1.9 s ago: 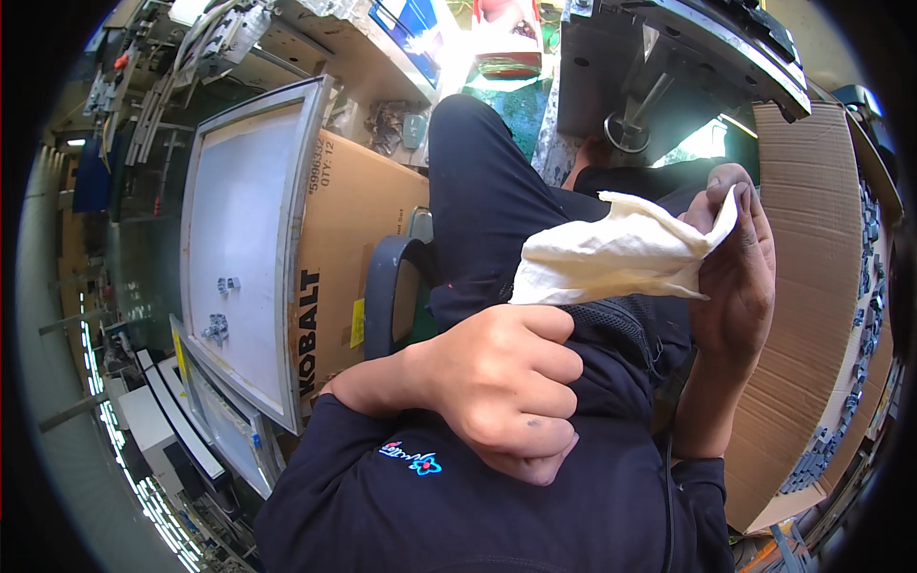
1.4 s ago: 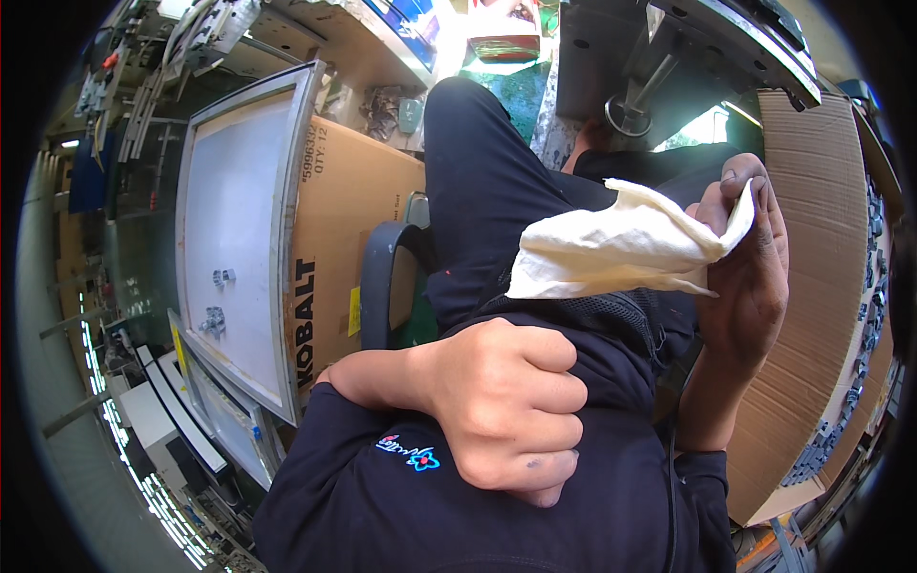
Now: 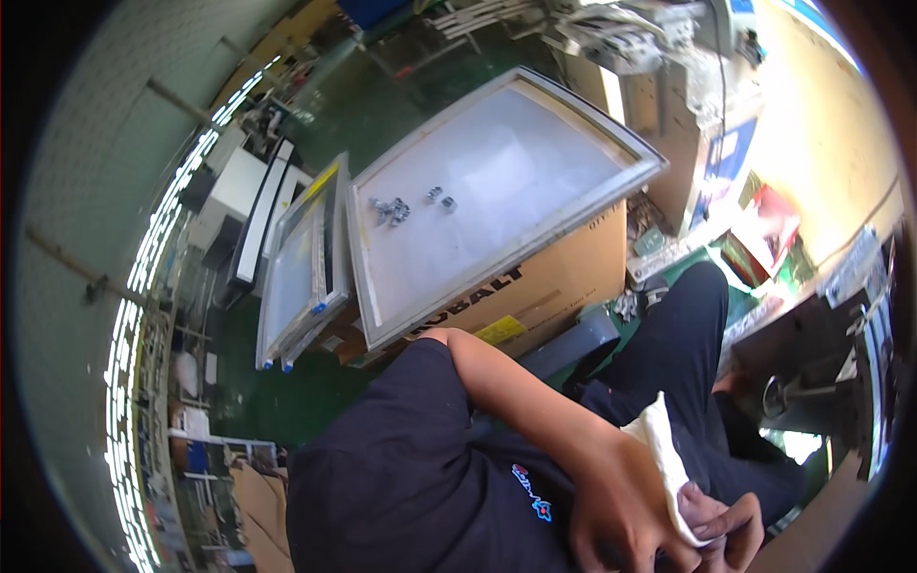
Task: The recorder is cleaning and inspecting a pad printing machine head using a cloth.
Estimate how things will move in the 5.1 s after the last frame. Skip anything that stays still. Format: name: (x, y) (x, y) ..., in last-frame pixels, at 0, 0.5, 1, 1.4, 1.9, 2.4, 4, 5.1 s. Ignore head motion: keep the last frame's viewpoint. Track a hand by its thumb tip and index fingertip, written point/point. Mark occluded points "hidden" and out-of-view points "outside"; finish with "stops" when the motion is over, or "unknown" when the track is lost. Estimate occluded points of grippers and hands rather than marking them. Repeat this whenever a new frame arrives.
white cloth: (663, 451) (681, 400) (744, 430) (711, 368) (731, 384) (801, 450) (763, 481) (759, 484)
left hand: (598, 571)/(629, 566) (659, 556)/(681, 555) (711, 478)/(798, 420) (731, 453)/(740, 468) (692, 443)/(682, 452) (788, 445)/(817, 402) (639, 293)/(670, 263) (560, 224)/(550, 228)
right hand: (716, 526)/(703, 539) (747, 480)/(736, 483) (752, 416)/(743, 420) (737, 377)/(711, 385) (747, 428)/(725, 428) (853, 465)/(843, 454) (803, 491)/(798, 485) (797, 498)/(792, 489)

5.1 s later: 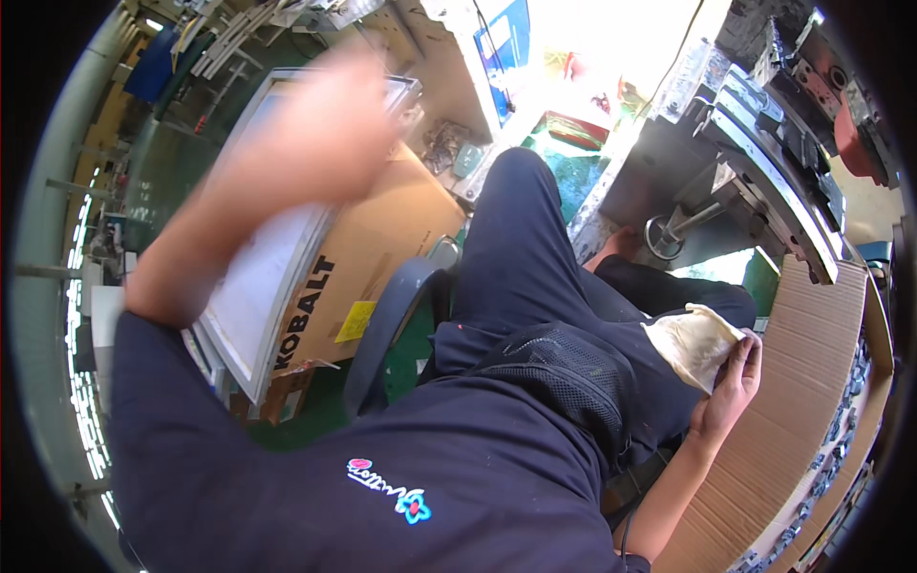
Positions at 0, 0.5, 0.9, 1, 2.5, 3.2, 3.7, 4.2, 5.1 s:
white cloth: (693, 344) (691, 347) (688, 346) (694, 349) (674, 338) stops
left hand: (332, 200)/(336, 206) (461, 209)/(429, 162) (426, 245)/(452, 203) (453, 249)/(495, 210) (486, 267)/(478, 268) (483, 271)/(475, 271) (479, 272)/(468, 271) (481, 272)/(471, 269) (483, 268)/(475, 259)
right hand: (749, 340)/(738, 334) (741, 349)/(731, 341) (737, 348)/(727, 340) (742, 352)/(732, 342) (716, 322)/(708, 327) stops

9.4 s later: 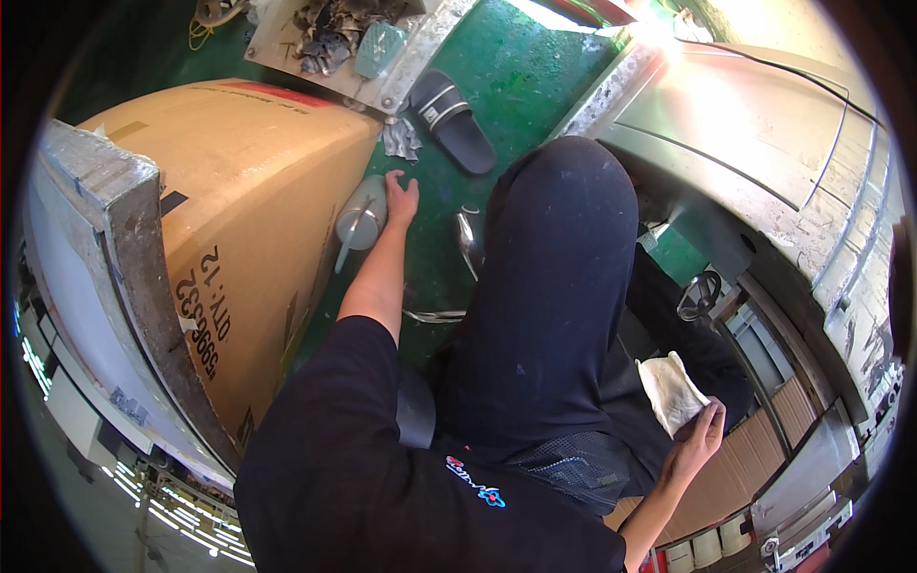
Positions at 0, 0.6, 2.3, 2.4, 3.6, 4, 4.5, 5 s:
white cloth: (672, 393) (672, 394) (669, 385) (670, 385) (659, 388) stops
gray plastic squeeze bottle: (361, 216) (361, 216) (361, 216) (361, 216) (368, 214) (391, 216) (355, 220) (355, 218)
left hand: (413, 180)/(399, 172) (413, 179)/(401, 172) (411, 205)/(389, 184) (411, 205)/(388, 184) (358, 212)/(399, 199) (450, 228)/(444, 214) (372, 220)/(388, 186) (377, 214)/(388, 185)
right hand: (715, 405)/(705, 400) (715, 407)/(706, 403) (710, 398)/(701, 393) (711, 399)/(702, 394) (699, 401)/(689, 397) (696, 391)/(684, 389) stops

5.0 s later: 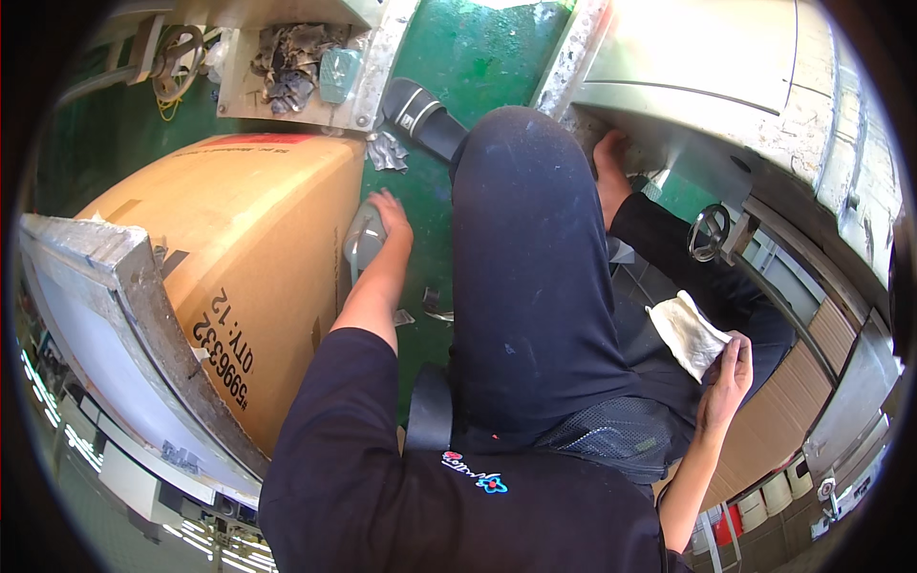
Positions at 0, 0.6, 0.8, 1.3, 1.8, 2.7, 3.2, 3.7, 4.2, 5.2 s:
white cloth: (688, 334) (680, 331) (683, 332) (681, 331) (687, 381) (675, 559) (762, 544) (875, 411) (884, 378) (876, 409)
left hand: (386, 228)/(389, 198) (394, 179)/(368, 184) (402, 180)/(382, 184) (420, 157)/(423, 154) outside/(776, 567) (695, 534)/(734, 499) (777, 552)/(778, 518) unknown
right hand: (733, 334)/(721, 335) (732, 338)/(720, 337) (732, 338)/(720, 337) (727, 339)/(717, 337) (750, 390)/(731, 380) (690, 528)/(684, 519) (809, 526)/(815, 516) unknown

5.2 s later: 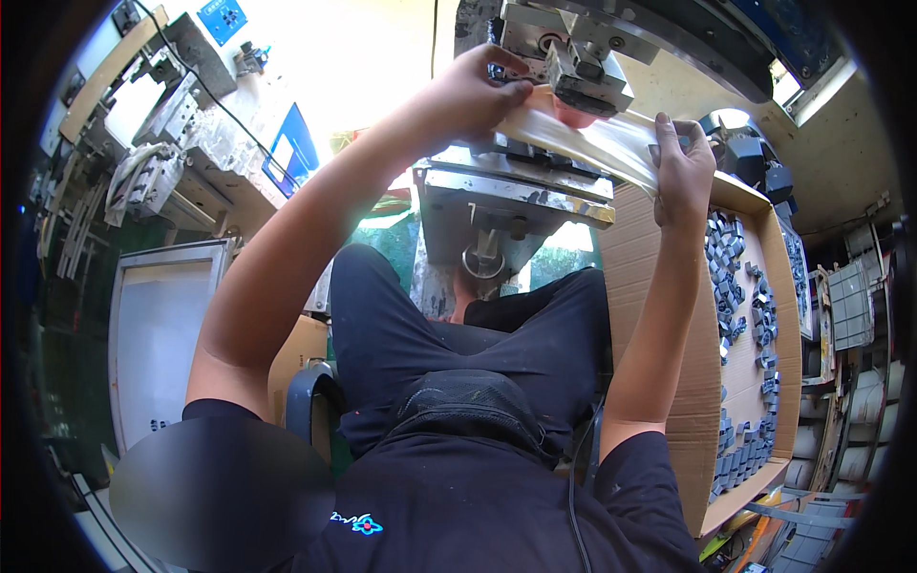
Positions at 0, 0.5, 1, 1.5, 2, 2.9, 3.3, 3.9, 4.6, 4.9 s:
white cloth: (585, 140) (559, 212) (567, 261) (630, 170) (620, 95) (644, 145) (639, 240) (665, 122) (372, 334) (369, 341)
left hand: (540, 87)/(527, 75) (537, 168)/(521, 162) (505, 239)/(520, 221) (499, 282)/(509, 287) (479, 279)/(488, 282) (470, 275)/(478, 278) (479, 281)/(484, 282) (497, 289)/(508, 281) (333, 303)/(367, 310) (331, 308)/(358, 313)
right hand: (662, 118)/(659, 128) (637, 172)/(628, 172) (619, 256)/(605, 236) (658, 196)/(626, 158) (635, 105)/(593, 81) (696, 165)/(657, 137) (705, 232)/(672, 209) (801, 136)/(753, 85) (413, 298)/(409, 298) (401, 289)/(397, 301)

